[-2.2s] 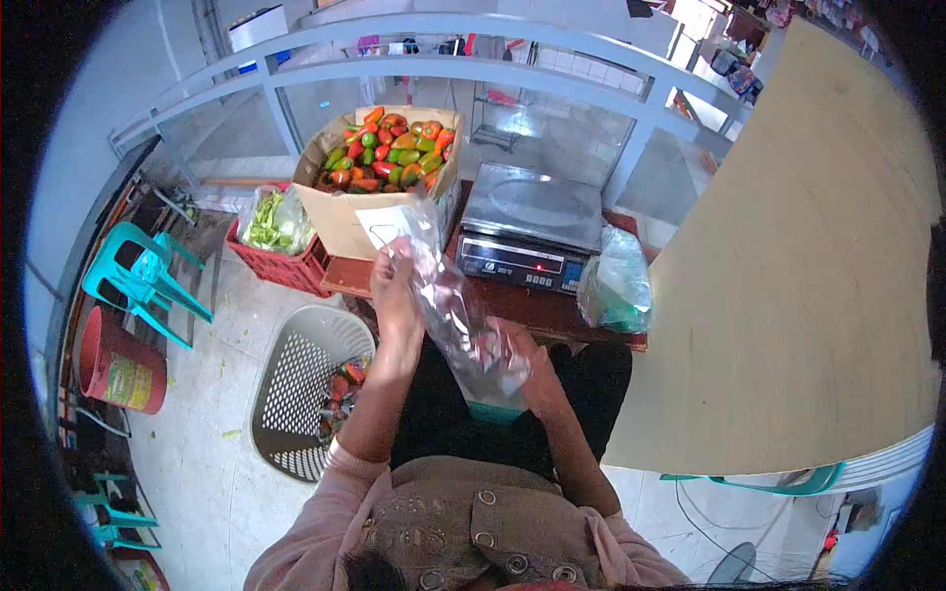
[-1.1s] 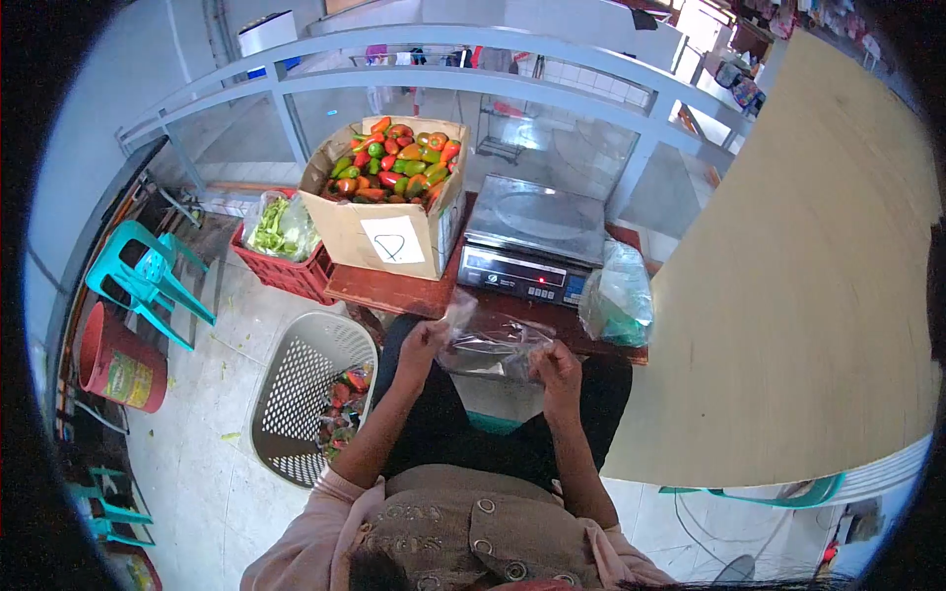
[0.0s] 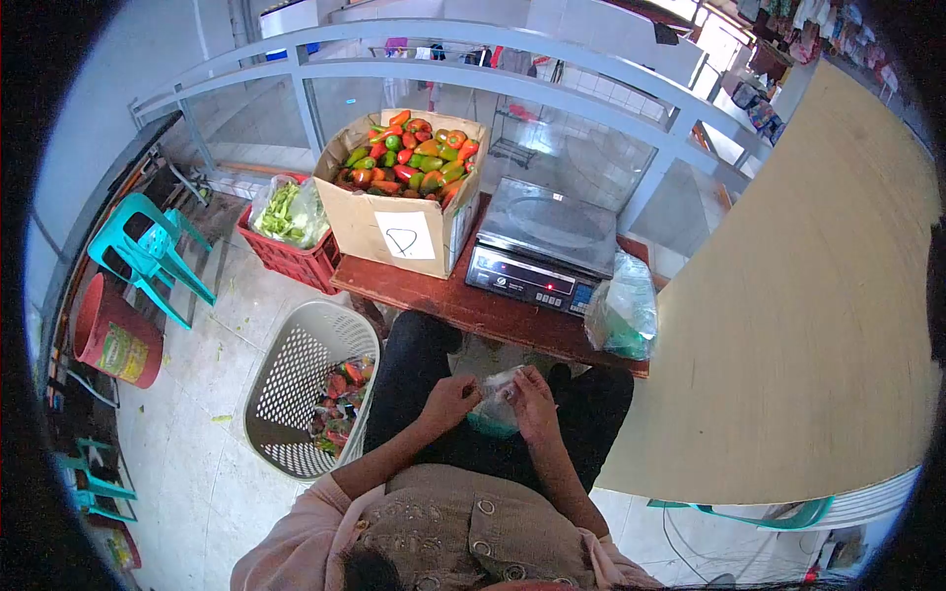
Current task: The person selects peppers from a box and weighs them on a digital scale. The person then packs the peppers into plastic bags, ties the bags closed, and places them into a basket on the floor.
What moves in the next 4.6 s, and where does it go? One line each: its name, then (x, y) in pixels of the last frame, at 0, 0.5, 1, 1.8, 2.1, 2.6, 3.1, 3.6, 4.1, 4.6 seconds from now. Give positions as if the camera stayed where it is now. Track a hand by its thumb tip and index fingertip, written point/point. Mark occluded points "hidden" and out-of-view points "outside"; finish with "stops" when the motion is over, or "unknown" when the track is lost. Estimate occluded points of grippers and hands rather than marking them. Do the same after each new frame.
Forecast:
clear plastic bag: (498, 399) (494, 366) (497, 361) (506, 370) (522, 371) (525, 386) (510, 393) (503, 378) (489, 351) (501, 344)
left hand: (480, 391)/(470, 394) (453, 356)/(455, 360) (470, 369)/(472, 365) (478, 374)/(488, 329) (492, 370)/(500, 342) (509, 394)/(516, 363) (501, 393)/(498, 377) (491, 376)/(494, 370) (483, 362)/(482, 354) (447, 346)/(449, 341)
right hand: (524, 374)/(523, 373) (517, 383)/(519, 379) (525, 378)/(525, 373) (534, 360)/(528, 353) (556, 354)/(550, 353) (547, 360)/(544, 358) (523, 371)/(528, 365) (524, 379)/(526, 366) (502, 363)/(505, 349) (548, 351)/(553, 337)

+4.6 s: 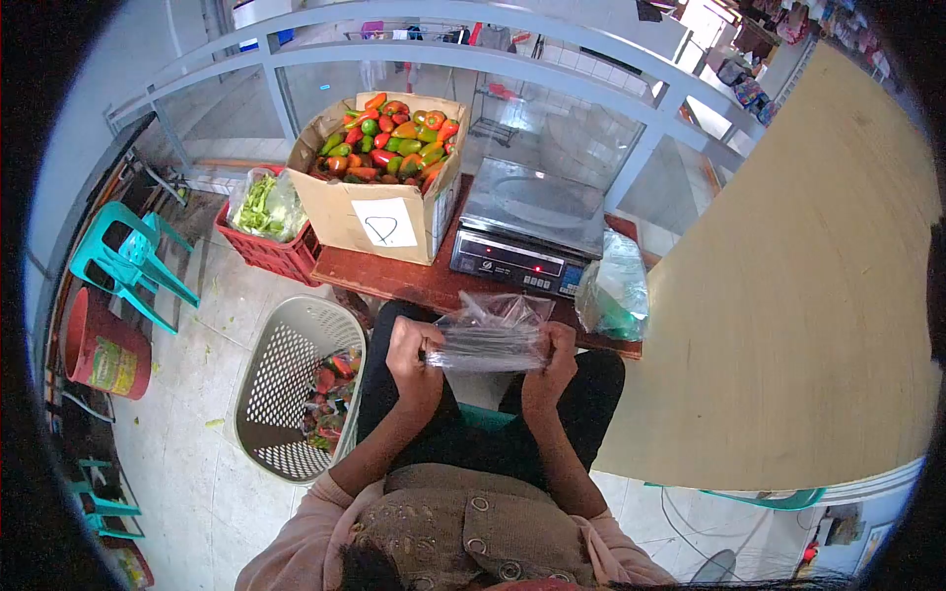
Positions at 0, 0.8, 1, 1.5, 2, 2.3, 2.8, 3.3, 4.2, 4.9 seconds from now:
clear plastic bag: (491, 337) (495, 332) (496, 349) (526, 359) (519, 354) (517, 349) (526, 360) (517, 356) hidden (511, 347)
long green pepper: (427, 133) (427, 133) (427, 133) (427, 133) (421, 134) (421, 136) (473, 98) (541, 196) (534, 208) (534, 208)
round red-orange pepper: (435, 120) (435, 120) (435, 120) (435, 120) (452, 117) (464, 116) (488, 114) (518, 151) (564, 212) (564, 212)
left hand: (434, 341)/(435, 337) (444, 336)/(451, 323) (456, 329)/(463, 321) (492, 349)/(503, 344) (493, 345)/(507, 330) (490, 342)/(501, 329) (491, 353)/(501, 339) (490, 348)/(496, 340) (499, 341)/(508, 331) (500, 339)/(507, 326)
right hand: (541, 342)/(545, 327) (537, 345)/(544, 313) (525, 363)/(527, 346) (441, 134)/(442, 129) (425, 137)/(418, 126) (419, 135)/(418, 128) (477, 89)/(480, 91) (530, 198)/(541, 181) (372, 158)/(374, 148) (376, 172)/(380, 152)

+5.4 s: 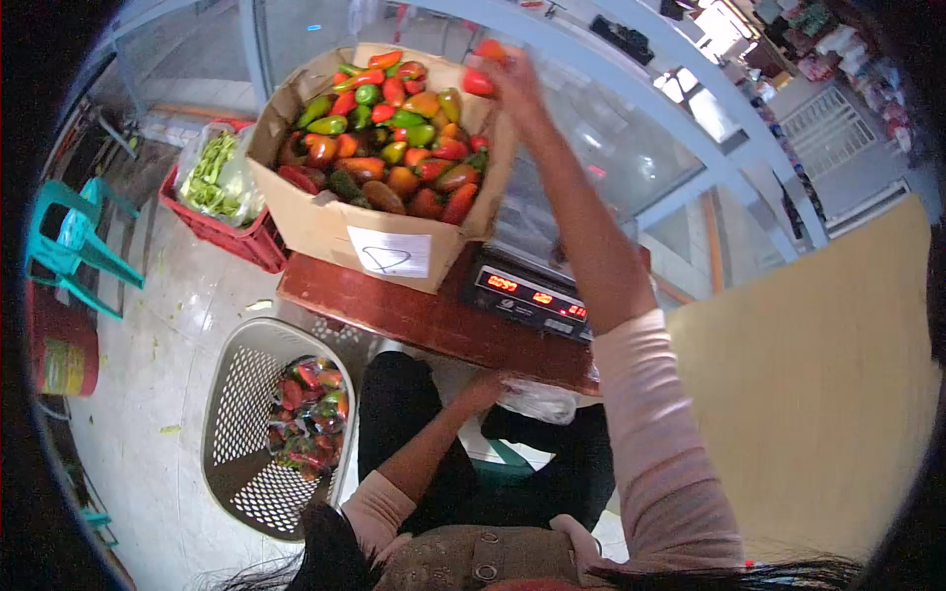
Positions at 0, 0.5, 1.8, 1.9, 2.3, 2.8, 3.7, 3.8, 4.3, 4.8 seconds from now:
clear plastic bag: (538, 400) (519, 405) (505, 450) (502, 448) (510, 453) (523, 452) (518, 451) (520, 445) (533, 427) (504, 411)
long green pepper: (570, 239) (570, 239) (570, 239) (570, 239) (570, 239) (570, 239) (558, 332) (556, 344) (545, 407) (507, 449)
glossy red pepper: (477, 83) (630, 272) (630, 261) (630, 261) (630, 259) (628, 248) (596, 338) (592, 350) (564, 411) (518, 449)
tapered orange pepper: (492, 52) hidden (631, 273) (631, 273) (628, 271) (628, 260) (516, 222) (525, 220) (569, 398) (528, 437)
left hand: (512, 392)/(518, 373) (487, 389)/(493, 373) (480, 443)/(483, 427) (477, 440)/(480, 423) (492, 444)/(497, 431) (504, 442)/(509, 429) (516, 437)/(516, 423) (509, 432)/(510, 420) (511, 407)/(514, 396) (490, 395)/(490, 385)
right hand: (475, 59)/(486, 52) (633, 252)/(640, 254) (600, 381)/(600, 377) (594, 382)/(593, 378) (651, 292)/(664, 280) (629, 262)/(649, 254) (530, 247)/(560, 228) (534, 240)/(565, 225) (598, 447)/(589, 402) (550, 499)/(543, 447)

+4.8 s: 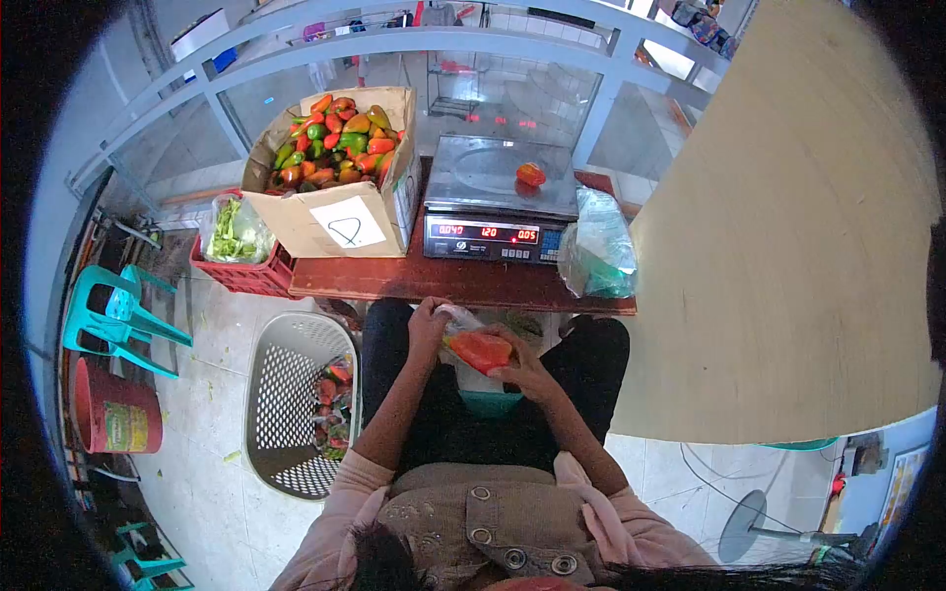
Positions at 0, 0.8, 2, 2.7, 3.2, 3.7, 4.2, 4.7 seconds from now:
clear plastic bag: (466, 327) (457, 318) (450, 296) (448, 309) (461, 302) (462, 313) (463, 324) (471, 325)
long green pepper: (458, 347) (474, 351) (444, 301) hidden hidden hidden (468, 330) (471, 335)
round red-orange pepper: (531, 174) (531, 174) (531, 174) (531, 174) (531, 174) (531, 174) (528, 175) (522, 203)
glossy red pepper: (479, 353) (479, 330) (472, 293) hidden hidden hidden (446, 329) (449, 329)
left hand: (447, 312)/(447, 305) (462, 324)/(458, 314) (464, 329)/(462, 315) (451, 312)/(451, 305) (459, 323)/(460, 312) (440, 306)/(443, 312) (437, 301)/(441, 305) (446, 300)/(450, 301)
right hand: (486, 375)/(479, 332) (491, 320)/(472, 318) (500, 288)/(472, 283) (452, 330)/(457, 313) (459, 328)/(468, 306) (475, 331)/(470, 319) (531, 177)/(530, 154) (518, 199)/(527, 180)

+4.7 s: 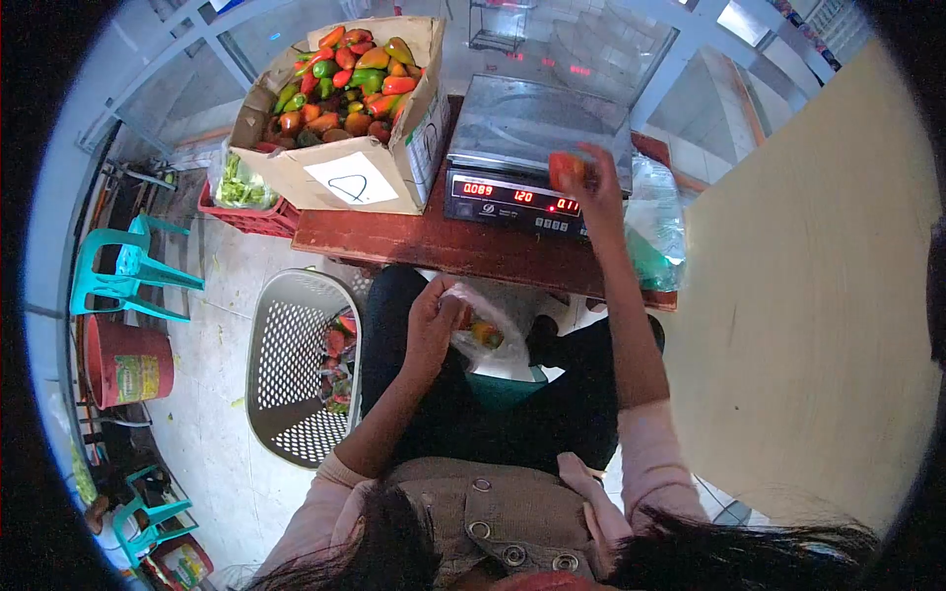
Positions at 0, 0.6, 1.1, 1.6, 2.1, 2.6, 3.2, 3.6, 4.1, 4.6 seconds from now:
clear plastic bag: (486, 329) (533, 356) (487, 333) (487, 284) (447, 308) (487, 259) (494, 275) (453, 331) (514, 296) (545, 261)
long green pepper: (486, 335) hidden hidden (521, 306) hidden hidden (509, 313) (494, 385) (474, 305) (513, 273)
round red-orange pepper: (568, 171) (545, 353) (495, 334) (479, 282) (415, 346) (475, 328) hidden hidden hidden (545, 252)
glossy red pepper: (463, 316) hidden hidden (483, 319) (505, 325) (531, 331) (452, 337) (460, 374) (464, 263) (554, 306)
left hand: (459, 295)/(465, 296) (529, 310)/(533, 313) (458, 295)/(465, 295) (429, 247)/(438, 234) (448, 296)/(447, 199) (508, 352)/(493, 265) (418, 252)/(430, 234) (426, 278)/(438, 255) (325, 313)/(363, 241) (379, 303)/(398, 288)
right hand: (564, 174)/(579, 148) (526, 374)/(566, 329) (497, 353)/(502, 318) (516, 245)/(518, 213) (506, 241)/(500, 218) (464, 192)/(458, 159) (583, 195)/(562, 173) (421, 302)/(408, 282) (567, 276)/(556, 251) (620, 175)/(625, 167)

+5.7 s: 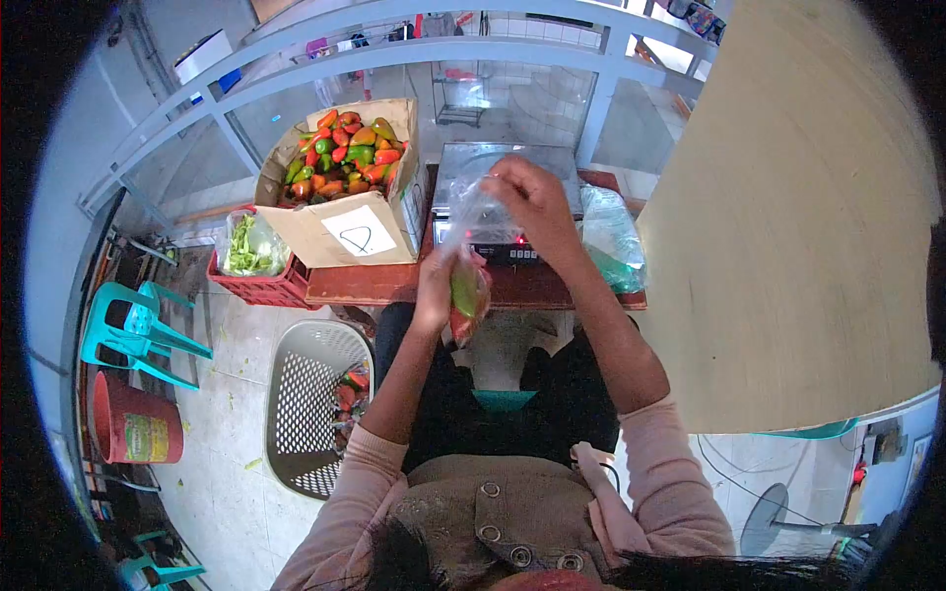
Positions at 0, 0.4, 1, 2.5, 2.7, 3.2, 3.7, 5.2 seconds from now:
clear plastic bag: (471, 266) (480, 281) (518, 303) (499, 329) (466, 364) (496, 365) (500, 373) (538, 278)
long green pepper: (464, 290) (461, 297) hidden hidden hidden hidden (501, 379) (526, 267)
glossy red pepper: (463, 325) (480, 321) hidden hidden hidden hidden hidden (562, 278)
left hand: (459, 250)/(475, 257) (450, 259)/(461, 246) (483, 304)/(486, 293) (434, 341)/(432, 340) (453, 342)/(457, 340) (493, 354)/(492, 346) (470, 346)/(481, 353) (516, 246)/(506, 250)
right hand: (488, 187)/(495, 190) (518, 254)/(486, 246) (476, 308)/(491, 271) (570, 289)/(576, 272) (468, 343)/(464, 320) (491, 330)/(494, 327) (510, 351)/(514, 342) (477, 320)/(482, 304)

